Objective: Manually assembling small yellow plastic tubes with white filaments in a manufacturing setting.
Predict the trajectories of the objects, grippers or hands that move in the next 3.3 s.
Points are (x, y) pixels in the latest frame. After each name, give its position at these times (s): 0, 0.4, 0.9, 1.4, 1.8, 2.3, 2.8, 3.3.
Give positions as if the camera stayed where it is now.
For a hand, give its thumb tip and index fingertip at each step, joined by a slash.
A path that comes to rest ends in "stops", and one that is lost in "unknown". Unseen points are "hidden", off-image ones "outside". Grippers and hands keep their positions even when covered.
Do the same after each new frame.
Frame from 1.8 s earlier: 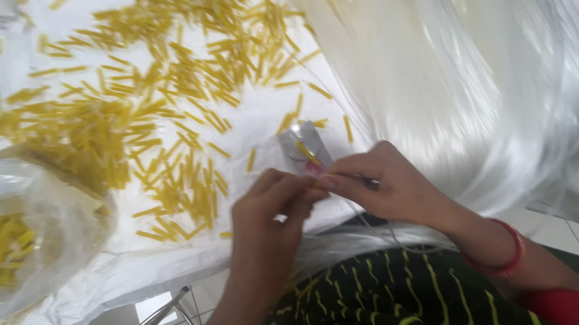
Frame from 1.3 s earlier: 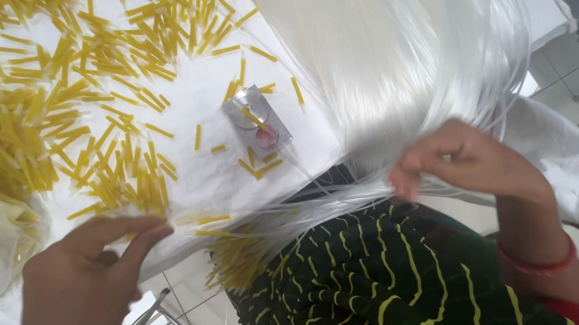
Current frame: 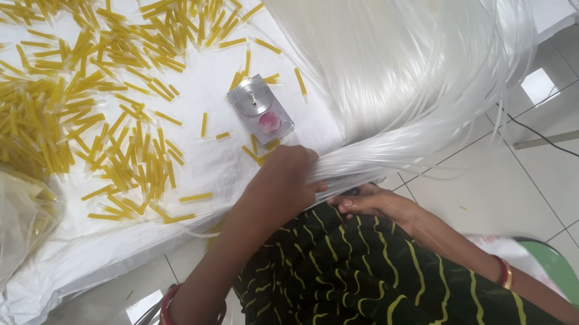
bundle of clear filaments with yellow tips: (317, 172) (328, 174) (281, 119) (273, 69) (290, 56) (291, 63) (279, 76) (256, 77)
left hand: (323, 187)/(311, 170) (345, 214)/(318, 185) (308, 135)/(318, 139) (290, 60)/(297, 60) (306, 32)/(312, 43) (303, 44)/(313, 50) (288, 63)/(301, 38) (263, 63)/(275, 37)
right hand: (345, 204)/(338, 195) (358, 188)/(350, 192) (356, 131)/(345, 126) (313, 157)/(267, 146) (287, 139)/(256, 148) (307, 151)/(282, 153) (307, 182)/(296, 162) (318, 171)/(299, 160)

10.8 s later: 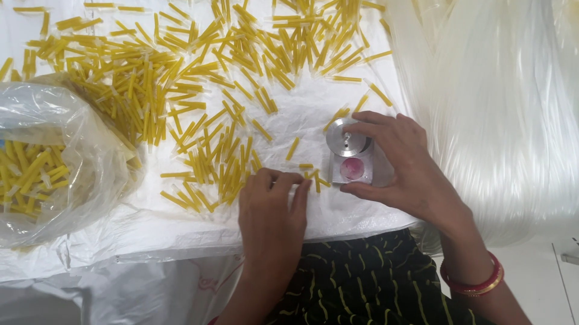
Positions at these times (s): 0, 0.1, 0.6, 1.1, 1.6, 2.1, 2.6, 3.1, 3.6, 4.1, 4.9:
metal block with pink well: (351, 157) (353, 159) (342, 170) stops
round metal lid: (347, 137) (348, 141) (336, 153) stops
handful of yellow tube pieces: (317, 180) (317, 182) (304, 180) (293, 177) (249, 191) (229, 198) (209, 206) (214, 223) (192, 208) (166, 190) hidden
left hand: (307, 185)/(300, 181) (315, 187)/(310, 181) (295, 195)/(297, 187) (298, 186)/(285, 187) (260, 190)/(254, 187) (295, 173)/(294, 172) (223, 203)/(223, 190) (231, 222)/(232, 205) (241, 239)/(247, 229) (183, 180)/(183, 170) outside
right hand: (344, 192)/(349, 128) (348, 194)/(348, 133) (343, 204)/(350, 175) (325, 192)/(332, 196) (314, 176)/(326, 181) (320, 208)/(316, 200) (274, 233)/(272, 226) (259, 231)/(266, 226) (277, 176)/(277, 170) (248, 180)/(252, 167) (264, 178)/(266, 169)

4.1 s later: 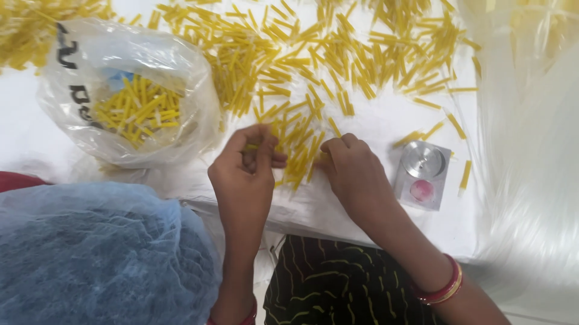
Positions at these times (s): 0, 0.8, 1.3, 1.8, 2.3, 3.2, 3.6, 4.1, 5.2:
round metal lid: (422, 161) (422, 161) (422, 161) (422, 161) (422, 161) (422, 161) (422, 161) (422, 161) (430, 149)
small pile of yellow tubes: (240, 63) (240, 63) (240, 63) (240, 63) (228, 56) (353, 119) (360, 127) stops
left hand: (274, 142)/(276, 135) (140, 69)/(64, 67) (320, 170)/(357, 183) (33, 45)/(60, 41) (272, 21)/(237, 3) (385, 122)/(369, 101) (401, 194)/(383, 147) (409, 212)/(396, 178) (385, 198)/(371, 169)
right hand: (320, 162)/(327, 152) (340, 162)/(343, 156) (340, 207)/(337, 182) (359, 225)/(359, 210) (361, 224)/(358, 208) (361, 220)/(359, 206) (463, 197)/(472, 180) (429, 165)/(443, 135) (422, 155)/(426, 145)

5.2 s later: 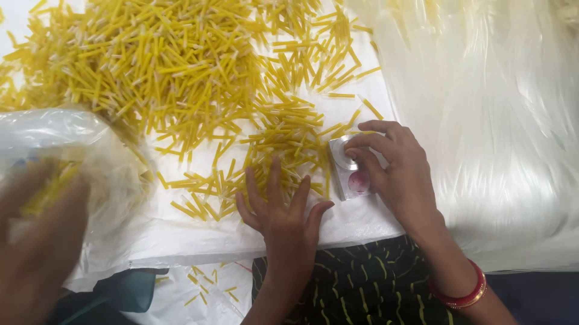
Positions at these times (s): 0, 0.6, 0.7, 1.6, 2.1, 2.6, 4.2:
large heap of yellow tubes: (158, 59) (158, 59) (145, 49) (229, 91) (231, 141) stops
left hand: (330, 205)/(309, 180) (195, 98)/(142, 77) (141, 31)/(102, 19) (256, 79)/(224, 69) (184, 131)/(148, 91) unknown
right hand: (351, 154)/(351, 143) (381, 157)/(380, 141) (381, 158)/(379, 144) (380, 160)/(376, 149) (377, 162)/(372, 153) (386, 153)/(379, 148) (398, 171)/(387, 173)

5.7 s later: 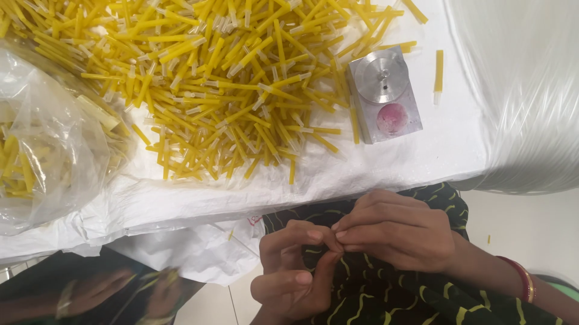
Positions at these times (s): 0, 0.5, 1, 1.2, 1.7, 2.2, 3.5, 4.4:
left hand: (342, 248)/(300, 270) (342, 250)/(314, 272) (342, 249)/(310, 274) stops
right hand: (348, 249)/(346, 233) (354, 247)/(346, 230) (353, 246)/(347, 232) (352, 245)/(348, 231) (350, 247)/(345, 234) (364, 248)/(361, 243) (365, 238)/(358, 227) (366, 238)/(358, 226)

